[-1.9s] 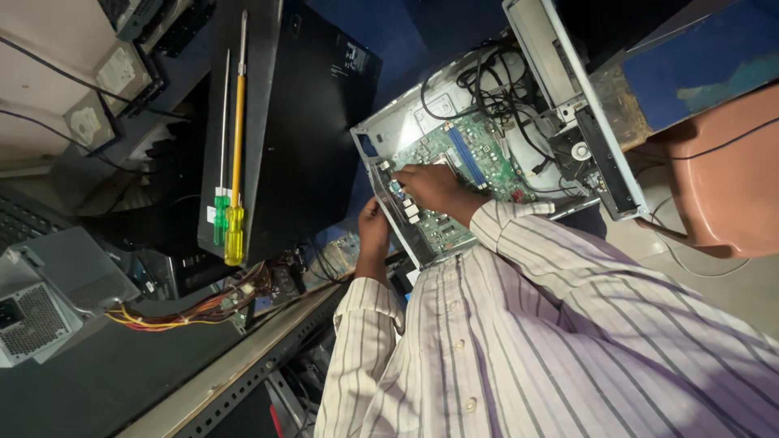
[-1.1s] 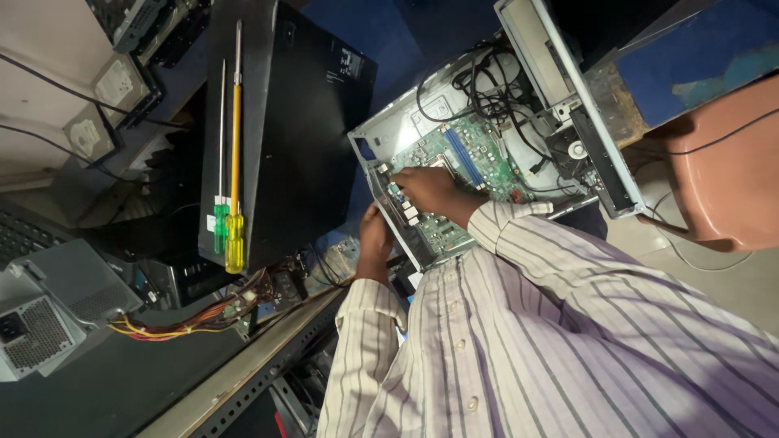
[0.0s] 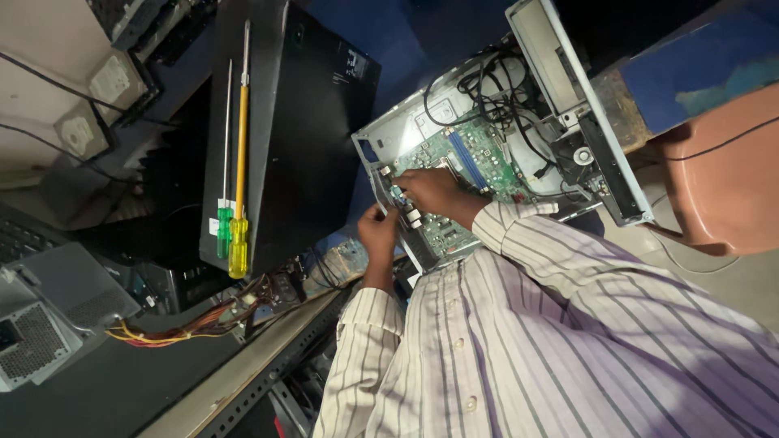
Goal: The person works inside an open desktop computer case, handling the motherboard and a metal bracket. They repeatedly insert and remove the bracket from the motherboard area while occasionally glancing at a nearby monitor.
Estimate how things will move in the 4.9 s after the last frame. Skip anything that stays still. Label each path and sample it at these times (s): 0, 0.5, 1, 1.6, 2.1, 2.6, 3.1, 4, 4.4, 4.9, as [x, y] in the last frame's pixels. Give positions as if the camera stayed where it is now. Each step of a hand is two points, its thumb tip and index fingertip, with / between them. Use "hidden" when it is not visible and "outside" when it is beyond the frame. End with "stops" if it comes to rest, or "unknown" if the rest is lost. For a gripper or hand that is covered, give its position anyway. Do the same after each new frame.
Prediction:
green motherboard: [453, 192] [452, 191] [451, 193] [449, 193] [449, 193] [441, 200] [428, 236] stops
thin metal I/O bracket: [382, 202] [383, 201] [381, 202] [382, 203] [382, 199] [387, 190] [389, 177] [395, 184] [394, 188] hidden
left hand: [395, 201]/[394, 197] [397, 201]/[396, 193] [396, 204]/[391, 198] [398, 206]/[392, 197] [401, 198]/[394, 193] [407, 195]/[386, 184] [413, 185]/[392, 172] [408, 193]/[394, 182] [411, 195]/[392, 186] [405, 184]/[389, 172]
right hand: [405, 197]/[394, 183] [409, 198]/[396, 182] [406, 201]/[395, 185] [405, 200]/[394, 184] [408, 201]/[394, 184] [428, 197]/[413, 173] [492, 174]/[489, 147] [537, 152]/[537, 139] [535, 161]/[536, 144] [515, 181]/[530, 164]

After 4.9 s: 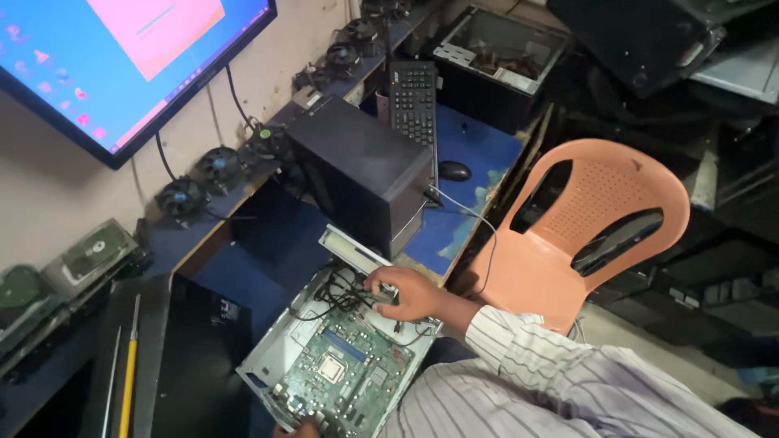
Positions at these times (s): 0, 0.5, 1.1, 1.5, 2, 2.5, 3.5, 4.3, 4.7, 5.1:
green motherboard: [338, 380] [338, 380] [346, 375] [351, 364] stops
thin metal I/O bracket: hidden hidden [302, 408] [302, 399] [300, 397] [305, 394] [295, 389] stops
left hand: [307, 393]/[288, 392] [313, 413]/[292, 410] [318, 407]/[303, 409] [315, 401]/[307, 400] [313, 396]/[306, 394] [319, 400]/[301, 397] [312, 387]/[303, 393] [312, 392]/[305, 394] [310, 391]/[302, 391] [309, 387]/[292, 382]
right hand: [379, 308]/[380, 292] [380, 283]/[386, 280] [341, 368]/[333, 356] [318, 390]/[295, 384] [314, 392]/[296, 382] stops

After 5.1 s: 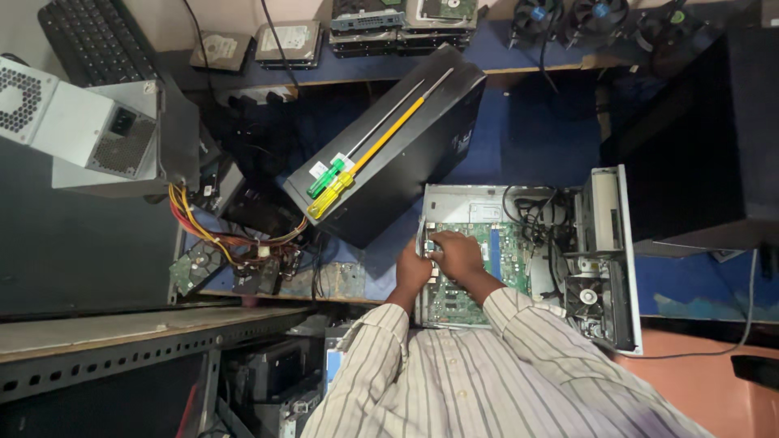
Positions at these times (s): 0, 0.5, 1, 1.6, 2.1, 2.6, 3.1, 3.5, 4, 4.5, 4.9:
thin metal I/O bracket: [421, 241] [421, 240] [420, 241] [417, 246] [416, 250] [415, 251] [415, 252] [415, 255] [416, 263] stops
left hand: [430, 250]/[425, 233] [433, 249]/[427, 230] [425, 255]/[423, 248] [421, 262]/[416, 256] [419, 266]/[413, 256] [418, 265]/[414, 254] [417, 267]/[413, 259] [419, 267]/[416, 261] [406, 254]/[420, 253] [415, 259]/[418, 254] [416, 262]/[421, 258]
right hand: [430, 257]/[431, 239] [434, 231]/[434, 222] [438, 233]/[437, 219] [504, 243]/[516, 223] [522, 248]/[519, 233] [491, 297]/[497, 293] [488, 303]/[495, 298] [488, 300]/[497, 295] [437, 297]/[439, 275] [429, 299]/[435, 284] [429, 297]/[435, 283]

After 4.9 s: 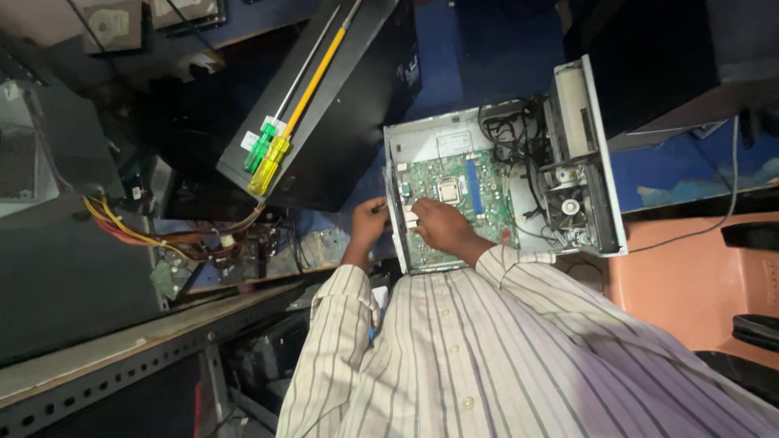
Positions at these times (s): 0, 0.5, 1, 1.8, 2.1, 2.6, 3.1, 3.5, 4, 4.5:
left hand: [395, 199]/[399, 195] [395, 197]/[400, 196] [395, 201]/[400, 196] [389, 196]/[399, 193] [390, 195]/[398, 193] [388, 182]/[400, 193] stops

